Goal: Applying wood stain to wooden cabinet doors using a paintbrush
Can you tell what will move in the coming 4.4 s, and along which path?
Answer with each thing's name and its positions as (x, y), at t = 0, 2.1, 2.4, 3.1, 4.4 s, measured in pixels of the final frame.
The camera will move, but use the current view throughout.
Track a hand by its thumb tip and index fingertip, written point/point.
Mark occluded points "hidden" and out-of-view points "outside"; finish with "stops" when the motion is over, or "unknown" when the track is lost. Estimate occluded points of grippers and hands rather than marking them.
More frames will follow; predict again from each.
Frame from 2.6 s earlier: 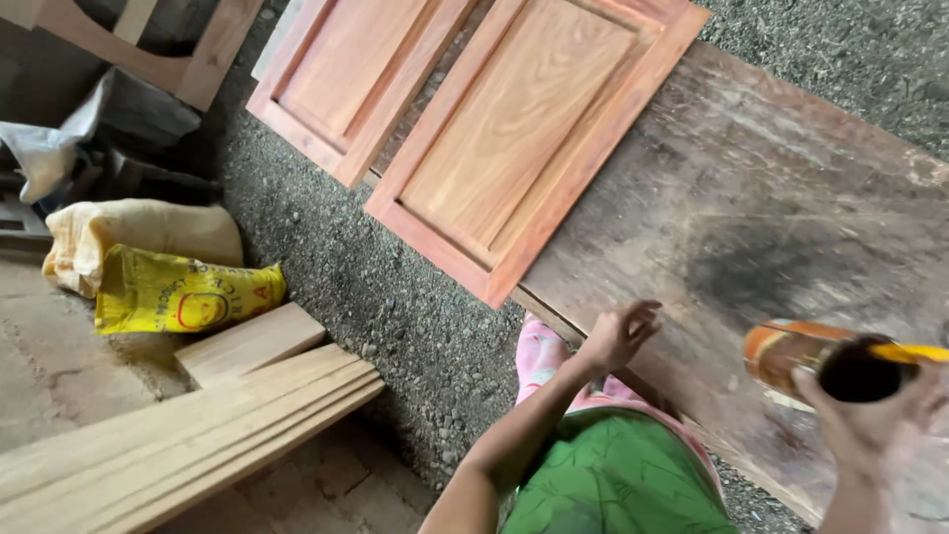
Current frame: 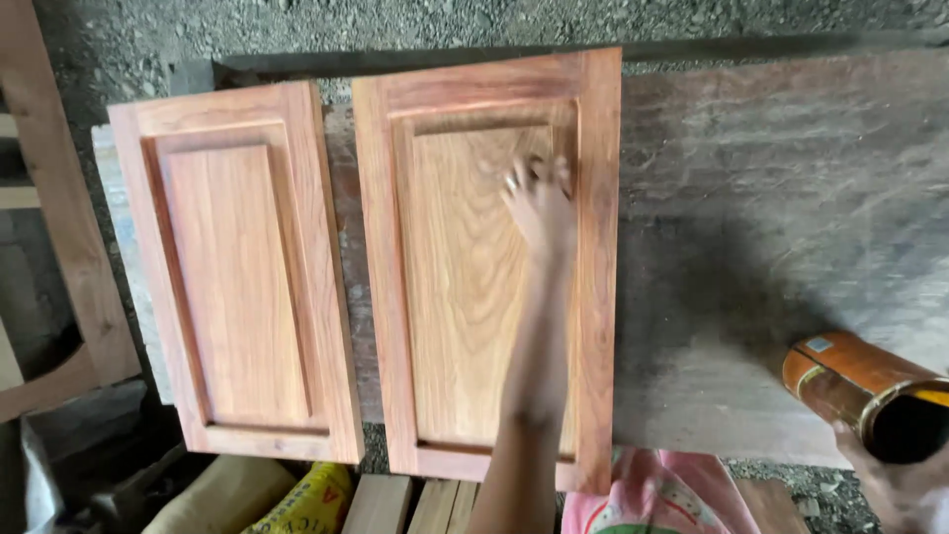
open orange can of wood stain: (866, 393) hidden (890, 470) (880, 449) (897, 411)
yellow-handled paintbrush: (930, 396) hidden outside outside hidden
left hand: (567, 182)/(563, 181) (557, 404)/(566, 395) (486, 499)/(488, 483) (796, 454)/(806, 429) (878, 454)/(881, 381)

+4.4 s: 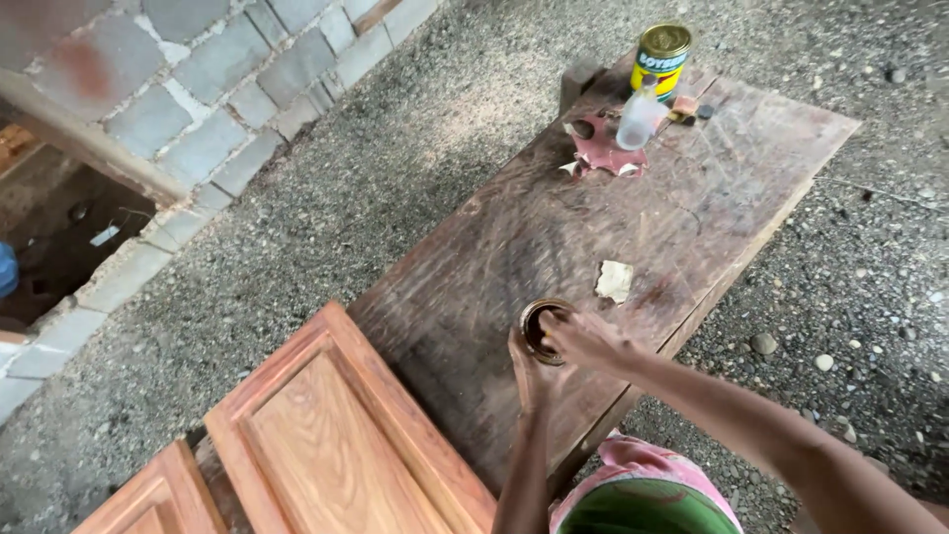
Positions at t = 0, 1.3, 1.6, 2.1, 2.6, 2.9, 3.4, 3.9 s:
open orange can of wood stain: (544, 331) (541, 338) (539, 338) (535, 334) (542, 334) (543, 325) (550, 321) (557, 304)
yellow-handled paintbrush: hidden (527, 339) (534, 332) (523, 336) (544, 314) (554, 304) (551, 304) (559, 298)
left hand: (575, 357)/(517, 326) (569, 362)/(506, 341) (567, 360)/(509, 341) (562, 362)/(504, 343) (560, 363)/(511, 338) (568, 366)/(512, 335) (573, 366)/(515, 336) (584, 349)/(514, 323)
right hand: (537, 340)/(535, 320) (527, 346)/(524, 333) (535, 342)/(529, 332) (521, 347)/(522, 332) (537, 322)/(541, 312) (544, 311)/(549, 300) stops

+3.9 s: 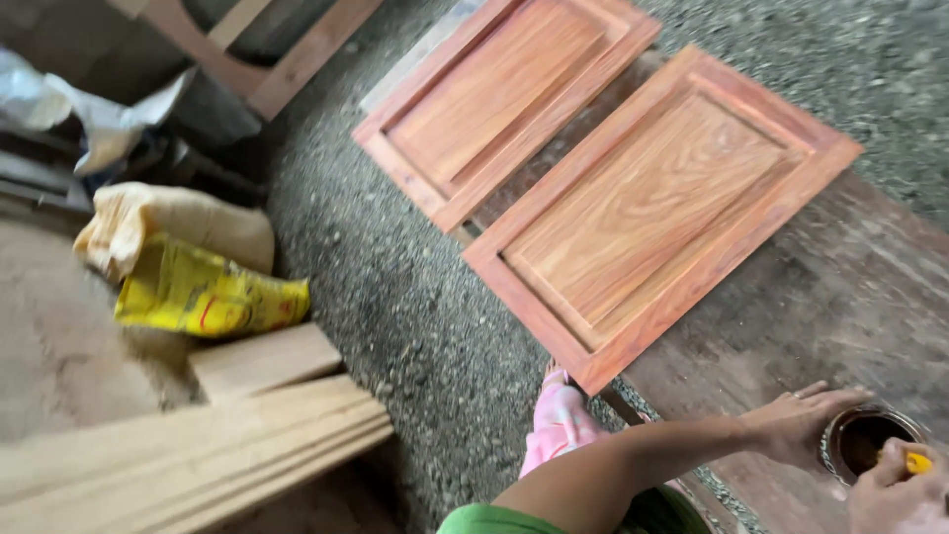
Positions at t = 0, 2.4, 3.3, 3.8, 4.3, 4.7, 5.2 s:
open orange can of wood stain: (867, 445) (901, 513) stops
yellow-handled paintbrush: (912, 463) hidden outside stops
wider wooden cabinet door: (657, 212) (645, 218) (712, 265) (805, 341) (792, 349) (758, 352) (758, 352)
left hand: (833, 485)/(865, 394) (472, 241)/(474, 222) (527, 280)/(525, 265) (621, 335)/(598, 358) (584, 324)/(569, 321) (486, 249)/(489, 258) (340, 80)/(343, 91)
right hand: (896, 441)/(902, 447) (797, 499)/(787, 504) (731, 429)/(685, 451) outside outside (582, 341)/(574, 332) (573, 309)/(572, 302)

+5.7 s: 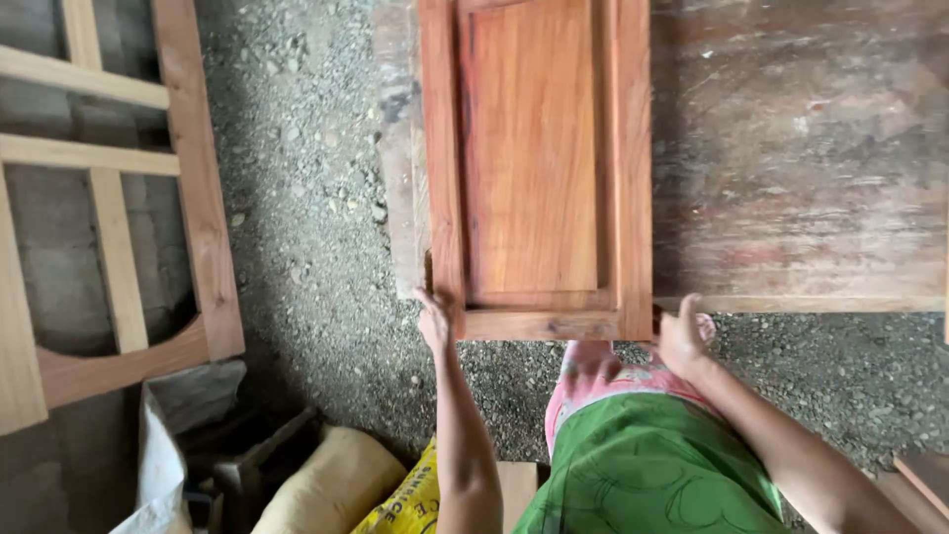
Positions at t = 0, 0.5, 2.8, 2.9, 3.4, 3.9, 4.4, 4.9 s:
narrower wooden cabinet door: (537, 151) (585, 163) (703, 135) stops
left hand: (441, 300)/(417, 289) (476, 299)/(489, 315) outside outside outside outside outside outside
right hand: (695, 276)/(657, 321) (722, 287)/(711, 319) outside outside outside outside outside outside

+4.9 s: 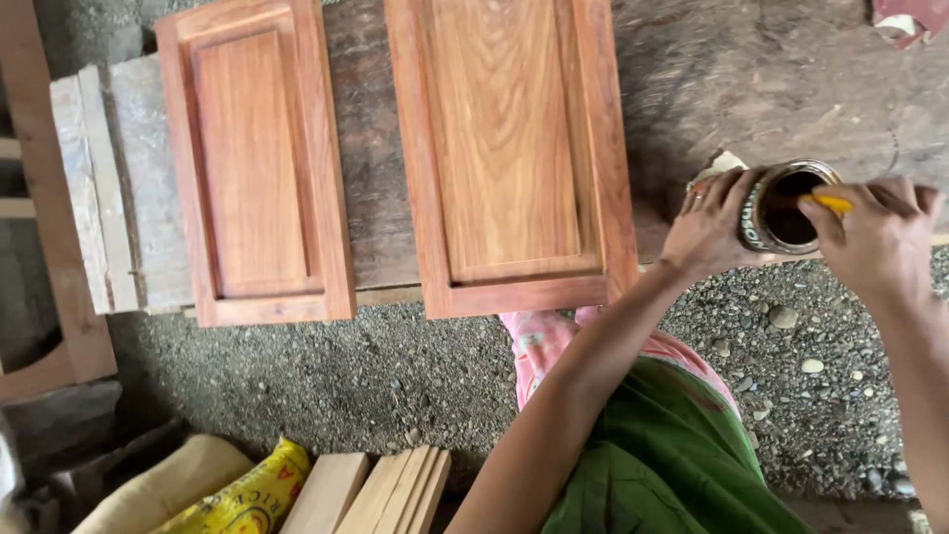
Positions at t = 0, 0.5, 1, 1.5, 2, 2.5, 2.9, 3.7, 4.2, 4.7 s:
yellow-handled paintbrush: (827, 203) (834, 204) (841, 212) (843, 207) (869, 207) (909, 235) (899, 225) (890, 253) (877, 213) (929, 248)
left hand: (783, 264)/(758, 167) (786, 259)/(768, 166) (783, 262)/(767, 166) (782, 264)/(770, 170) (778, 266)/(761, 174) (771, 264)/(768, 180) (774, 264)/(770, 177) (763, 266)/(770, 181) stops
right hand: (804, 201)/(819, 192) (812, 198)/(824, 190) (816, 203)/(832, 200) (819, 199)/(836, 199) (870, 171)/(867, 198) (916, 223)/(941, 220) (895, 219)/(915, 218) (912, 268)/(895, 261) (889, 188)/(913, 190) outside

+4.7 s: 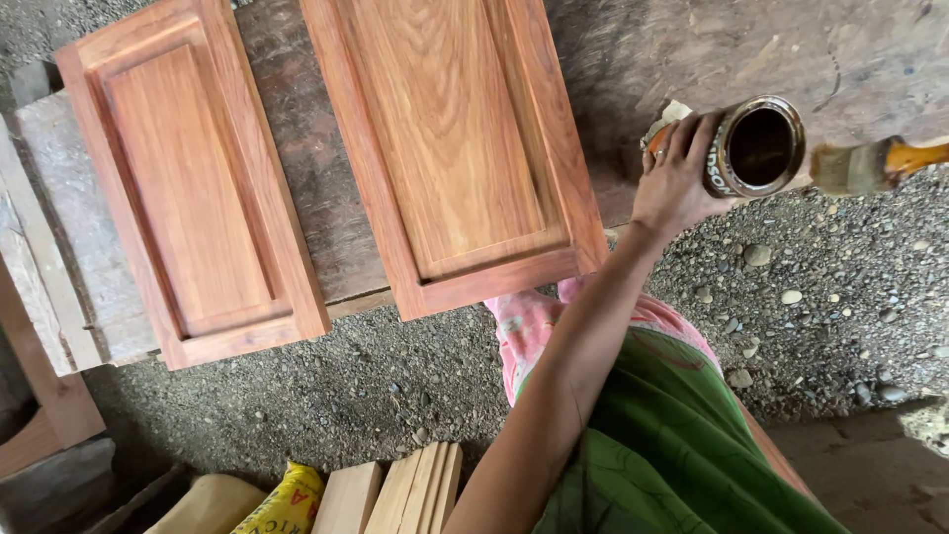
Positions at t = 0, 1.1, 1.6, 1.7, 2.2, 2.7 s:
yellow-handled paintbrush: (893, 160) hidden (851, 166) (851, 161) (852, 136) (872, 133)
left hand: (734, 200)/(724, 112) (758, 200)/(719, 108) (757, 196)/(723, 104) (754, 192)/(729, 101) (753, 192)/(732, 104) (750, 197)/(741, 102)

